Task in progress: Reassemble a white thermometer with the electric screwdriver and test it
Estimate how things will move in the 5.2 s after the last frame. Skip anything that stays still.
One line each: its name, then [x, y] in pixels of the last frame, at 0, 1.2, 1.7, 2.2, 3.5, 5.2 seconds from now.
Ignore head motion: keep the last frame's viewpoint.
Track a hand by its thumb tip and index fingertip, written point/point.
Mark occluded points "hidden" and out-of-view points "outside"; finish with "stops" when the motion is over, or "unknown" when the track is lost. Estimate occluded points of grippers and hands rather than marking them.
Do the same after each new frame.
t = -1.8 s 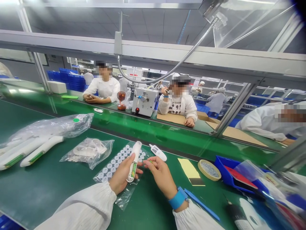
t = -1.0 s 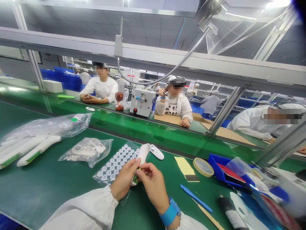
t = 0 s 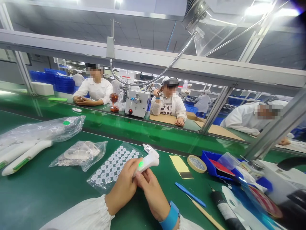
white infrared thermometer: [146, 163] [147, 171] outside hidden hidden hidden
left hand: [139, 174]/[144, 159] [151, 206]/[144, 164] unknown

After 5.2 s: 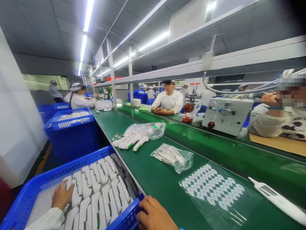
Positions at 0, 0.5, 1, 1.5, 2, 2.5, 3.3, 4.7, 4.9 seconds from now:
white infrared thermometer: [141, 143] [142, 141] [204, 185] [285, 226] [276, 225] outside [278, 229] stops
left hand: [74, 180]/[72, 177] [145, 140]/[143, 138] [209, 184]/[208, 190] outside outside outside outside outside outside

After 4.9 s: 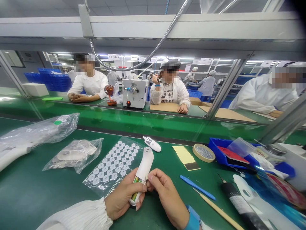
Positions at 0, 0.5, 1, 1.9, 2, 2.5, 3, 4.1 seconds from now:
white infrared thermometer: [142, 176] [142, 176] [144, 173] [149, 178] [146, 183] [153, 186] [163, 168] [171, 165]
green battery: hidden hidden hidden hidden hidden hidden [147, 178] [147, 159]
left hand: [148, 187]/[149, 176] [149, 189]/[149, 177] [150, 186]/[150, 177] [153, 194]/[149, 171] [152, 192]/[151, 182] [149, 188]/[153, 178] [144, 183]/[143, 167] [148, 145]/[152, 143]
right hand: [148, 172]/[148, 182] [147, 173]/[148, 182] [148, 175]/[149, 183] [152, 172]/[147, 168] [154, 170]/[149, 170] [158, 175]/[161, 183] [169, 168]/[172, 168] [185, 160]/[179, 168]

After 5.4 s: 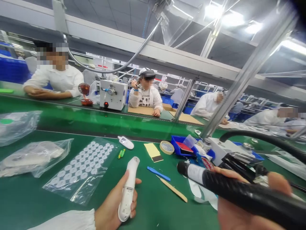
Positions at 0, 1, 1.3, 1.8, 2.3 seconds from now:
black electric screwdriver: [239, 194] [170, 169] [168, 170] [173, 171] [189, 173]
left hand: [128, 170]/[140, 182] [125, 171]/[136, 186] [125, 171]/[135, 187] [126, 172]/[137, 186] [135, 183]/[135, 178]
right hand: [268, 211]/[278, 176] [188, 177]/[162, 154] [188, 181]/[158, 153] [198, 186]/[160, 161] [221, 190]/[175, 156]

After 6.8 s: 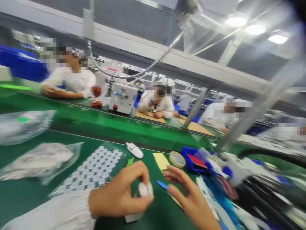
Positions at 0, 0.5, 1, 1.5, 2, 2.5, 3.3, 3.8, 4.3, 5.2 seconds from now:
white infrared thermometer: [140, 199] [141, 200] [143, 191] [143, 188] [150, 211] [141, 214] [147, 212] [145, 207] [141, 207] [128, 198]
blue plastic pry tool: [163, 185] [165, 182] [154, 189] [158, 190] [162, 192] [162, 193] stops
left hand: [151, 197]/[145, 191] [147, 183]/[142, 183] [146, 187]/[146, 185] [151, 181]/[146, 182] [154, 218]/[154, 202] [142, 225]/[152, 205] outside outside/[158, 220] outside [134, 189]/[138, 195]
right hand: [169, 187]/[167, 170] [166, 183]/[166, 185] [162, 194]/[155, 196] [155, 198]/[149, 198] [167, 193]/[164, 198] [155, 206]/[154, 214] [152, 228]/outside outside/[134, 227] outside/[123, 226] outside/[155, 219]

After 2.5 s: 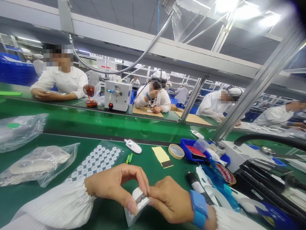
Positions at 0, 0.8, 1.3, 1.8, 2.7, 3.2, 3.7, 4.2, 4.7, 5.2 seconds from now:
white infrared thermometer: [136, 206] [144, 203] [142, 199] [139, 199] [126, 193] [129, 195] [130, 198] stops
white thermometer half shell with circuit board: hidden hidden hidden hidden [149, 202] [149, 210] stops
black electric screwdriver: [198, 187] [198, 187] [198, 187] [198, 187] [198, 187] [225, 219] [279, 225] [182, 190] [163, 193] [156, 209]
left hand: [137, 216]/[146, 196] outside outside/[156, 210] outside/[153, 226] [131, 183]/[136, 189] [136, 179]/[140, 189] [128, 182]/[139, 194] [127, 182]/[136, 197] stops
right hand: [150, 197]/[152, 204] [148, 218]/[139, 229] outside/[133, 219] outside/[123, 219] [159, 226]/[154, 209] [224, 214]/[205, 209] [247, 218]/[261, 184] [207, 192]/[175, 156] [193, 200]/[165, 160] [189, 218]/[158, 177]

